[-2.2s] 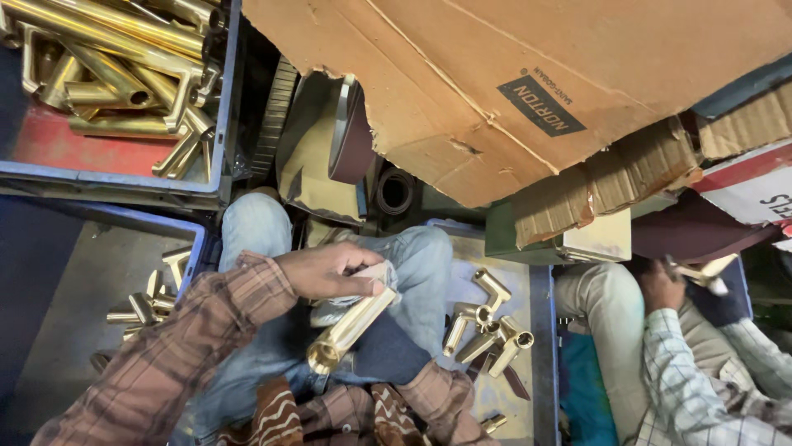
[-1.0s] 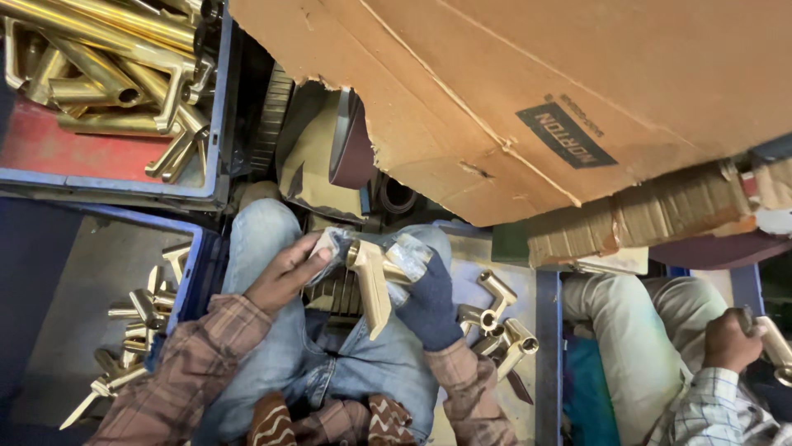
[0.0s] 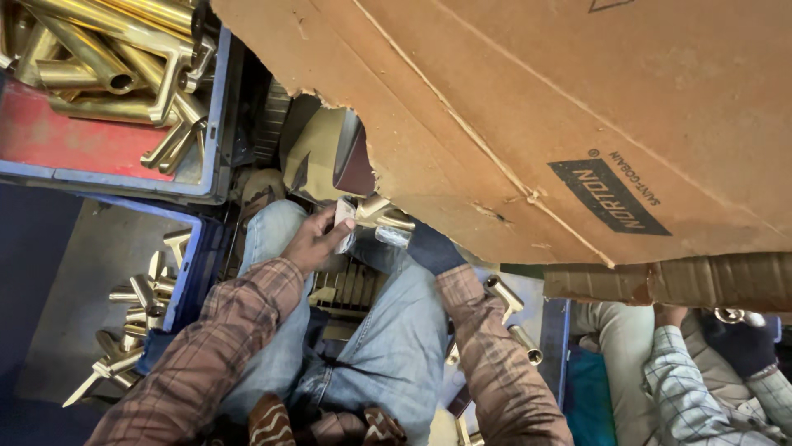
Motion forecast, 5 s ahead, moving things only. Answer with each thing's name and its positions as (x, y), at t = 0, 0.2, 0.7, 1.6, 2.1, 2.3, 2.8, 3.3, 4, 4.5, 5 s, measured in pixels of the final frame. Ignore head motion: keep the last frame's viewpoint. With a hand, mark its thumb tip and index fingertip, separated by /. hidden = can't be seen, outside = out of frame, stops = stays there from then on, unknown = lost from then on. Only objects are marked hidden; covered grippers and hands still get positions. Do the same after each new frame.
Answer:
brass faucet body: (375, 213) (376, 211) (376, 210) (375, 213) (374, 211) (373, 211) (379, 213) (375, 247) (371, 313) (355, 304) (179, 274)
gray-white cloth rag: (344, 223) (345, 222) (346, 220) (346, 219) (347, 221) (347, 224) (345, 226) (326, 263) (316, 311) (335, 400) (155, 347)
left hand: (351, 225)/(356, 213) (349, 224)/(355, 210) (352, 221)/(351, 211) (351, 215)/(355, 214) (352, 214)/(357, 213) (352, 215)/(358, 214) (349, 217)/(354, 218) (330, 256)/(339, 253) (315, 325)/(325, 298) (336, 380)/(359, 371) (167, 349)/(189, 332)
right hand: (396, 235)/(407, 211) (399, 233)/(410, 210) (412, 201)/(434, 176) (397, 244)/(408, 206) (401, 232)/(414, 198) (406, 216)/(423, 184) (413, 195)/(432, 168) (419, 244)/(432, 216) (647, 345)/(667, 329) (569, 376)/(550, 368) (611, 327)/(631, 311)

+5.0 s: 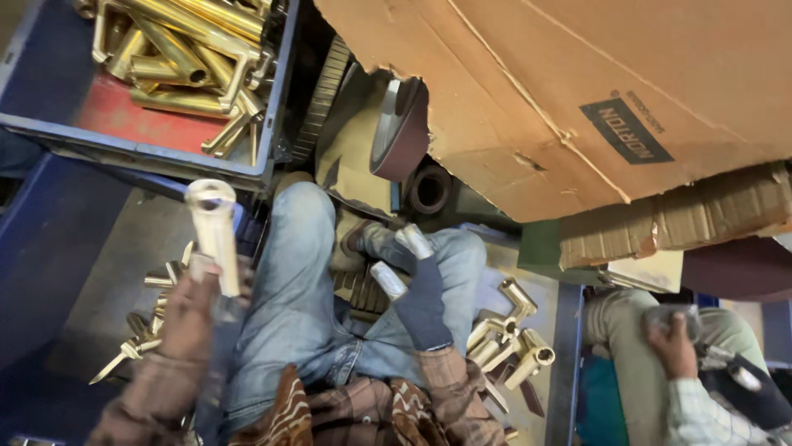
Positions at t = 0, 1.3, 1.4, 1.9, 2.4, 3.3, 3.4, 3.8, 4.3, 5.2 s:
brass faucet body: (217, 233) hidden hidden hidden (164, 303) stops
brass faucet body: hidden (588, 348) (587, 367) (425, 270) (399, 248) (377, 182) (374, 178) (377, 172) (376, 169) (373, 175)
gray-white cloth rag: (204, 270) (192, 225) (207, 212) (360, 244) (339, 237) (331, 190) (330, 188) (335, 183) stops
left hand: (215, 271)/(232, 263) (194, 225)/(194, 223) (195, 221)/(193, 216) (352, 250)/(364, 233) (326, 227)/(352, 218) (335, 176)/(341, 177) (333, 174)/(340, 176) (337, 167)/(344, 173) (336, 161)/(346, 167) (335, 162)/(345, 166)
right hand: (623, 301)/(644, 285) (596, 388)/(613, 373) (584, 391)/(597, 374) (438, 301)/(445, 279) (443, 274)/(438, 233) (419, 180)/(405, 176) (416, 179)/(404, 174) (418, 165)/(407, 163) (417, 171)/(411, 165) (412, 174)/(394, 175)

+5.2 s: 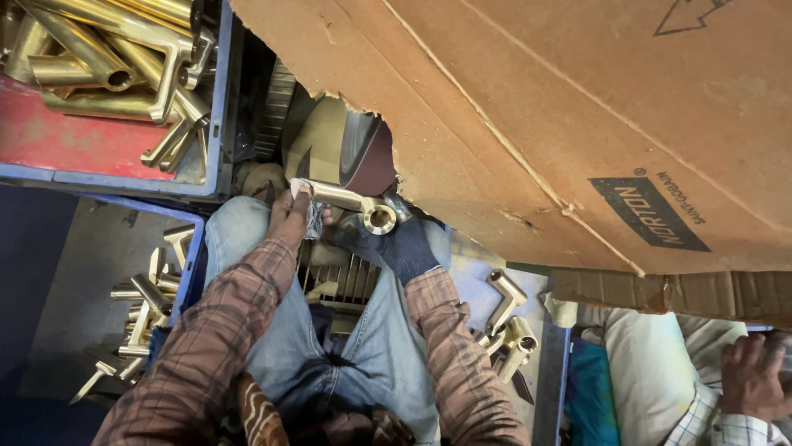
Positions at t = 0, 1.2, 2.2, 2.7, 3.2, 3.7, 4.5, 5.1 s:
brass faucet body: (350, 202) (363, 207) (377, 211) (383, 213) (393, 297) (393, 327) (355, 218) (349, 205)
gray-white cloth rag: (309, 209) (323, 212) (335, 216) (340, 218) (343, 278) (347, 301) (308, 227) (306, 220)
left hand: (306, 190)/(318, 191) (321, 192)/(333, 193) (335, 195)/(344, 197) (341, 198)/(350, 201) (347, 263)/(362, 256) (341, 293)/(363, 276) (304, 206)/(315, 209) (302, 197)/(315, 200)
right hand: (394, 199)/(374, 199) (419, 205)/(389, 203) (420, 210)/(399, 209) (425, 216)/(404, 215) (429, 331)/(421, 295) (409, 378)/(427, 317) (400, 224)/(382, 217) (397, 204)/(379, 198)

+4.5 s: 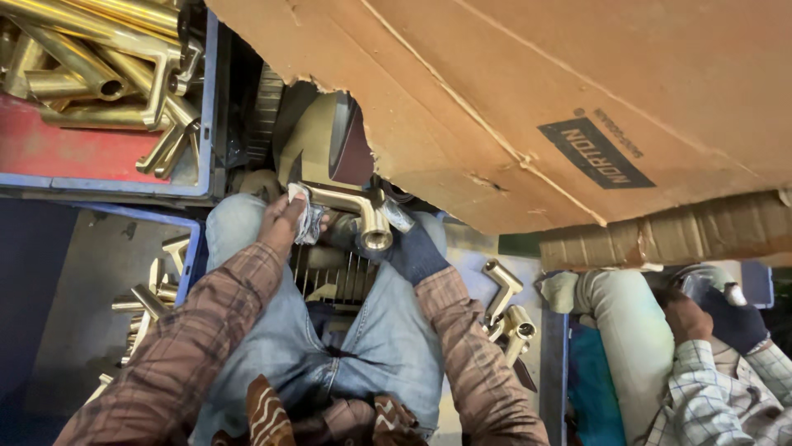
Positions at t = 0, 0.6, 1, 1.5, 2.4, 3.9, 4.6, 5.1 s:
brass faucet body: (350, 202) (344, 192) (345, 190) (344, 191) (361, 194) (381, 296) (379, 268) (385, 218)
gray-white cloth rag: (306, 214) (304, 209) (306, 206) (304, 203) (321, 204) (336, 276) (331, 262) (341, 227)
left hand: (301, 194)/(312, 197) (299, 186)/(311, 190) (302, 186)/(312, 189) (298, 183)/(309, 186) (318, 183)/(329, 185) (330, 269)/(353, 255) (324, 251)/(346, 237) (334, 214)/(346, 208)
right hand: (393, 203)/(376, 199) (389, 188)/(372, 183) (386, 184)/(371, 184) (386, 183)/(366, 186) (401, 190)/(381, 188) (390, 335)/(404, 293) (389, 296)/(405, 259) (402, 237)/(409, 211)

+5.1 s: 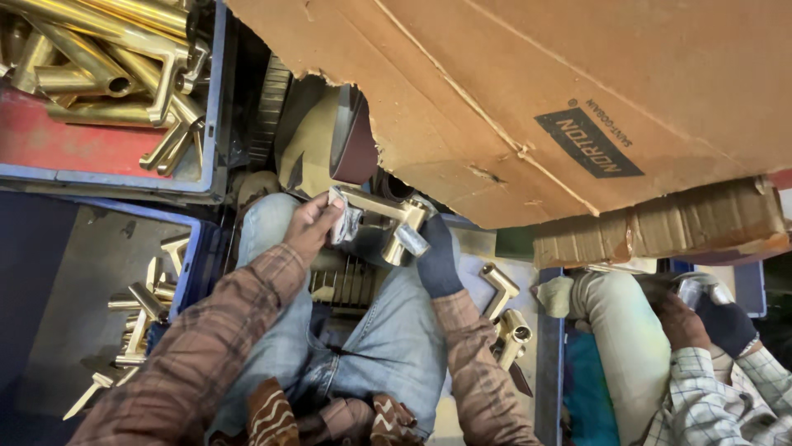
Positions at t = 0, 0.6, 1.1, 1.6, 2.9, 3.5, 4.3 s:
brass faucet body: (387, 211) (378, 194) (361, 186) (354, 185) (371, 242) (367, 228) (353, 193)
gray-white cloth rag: (344, 218) (345, 205) (327, 199) (318, 200) (328, 245) (321, 228) (307, 195)
left hand: (337, 205)/(350, 201) (338, 187)/(347, 192) (318, 182)/(326, 186) (309, 182)/(317, 186) (318, 226)/(333, 223) (316, 219)/(329, 207) (316, 199)/(313, 186)
right hand: (403, 229)/(410, 204) (399, 214)/(409, 200) (371, 199)/(392, 191) (365, 195)/(376, 190) (376, 272)/(403, 243) (379, 251)/(397, 215) (361, 207)/(384, 176)

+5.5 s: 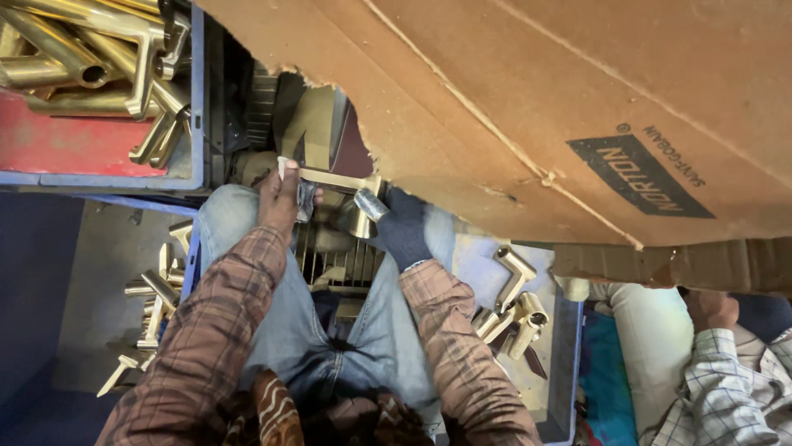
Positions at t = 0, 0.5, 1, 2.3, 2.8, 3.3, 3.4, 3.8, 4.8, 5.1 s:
brass faucet body: (345, 182) (343, 179) (347, 219) (377, 231) (378, 207) (379, 202) stops
gray-white cloth rag: (301, 192) (305, 188) (307, 222) (330, 245) (342, 225) (344, 219) stops
left hand: (291, 162)/(307, 172) (296, 154)/(310, 166) (298, 181)/(318, 191) (322, 241)/(336, 216) (332, 214)/(345, 201) (337, 206)/(346, 204) (337, 204)/(345, 202) (335, 196)/(342, 200) (334, 194)/(342, 198) (335, 203)/(342, 203)
right hand: (361, 194)/(377, 200) (366, 191)/(373, 196) (359, 253)/(387, 214) (383, 254)/(402, 218) (388, 230)/(423, 198) (390, 225)/(414, 200) (386, 223)/(413, 198) (386, 218)/(411, 197) (396, 219)/(410, 201) (388, 223)/(404, 205)

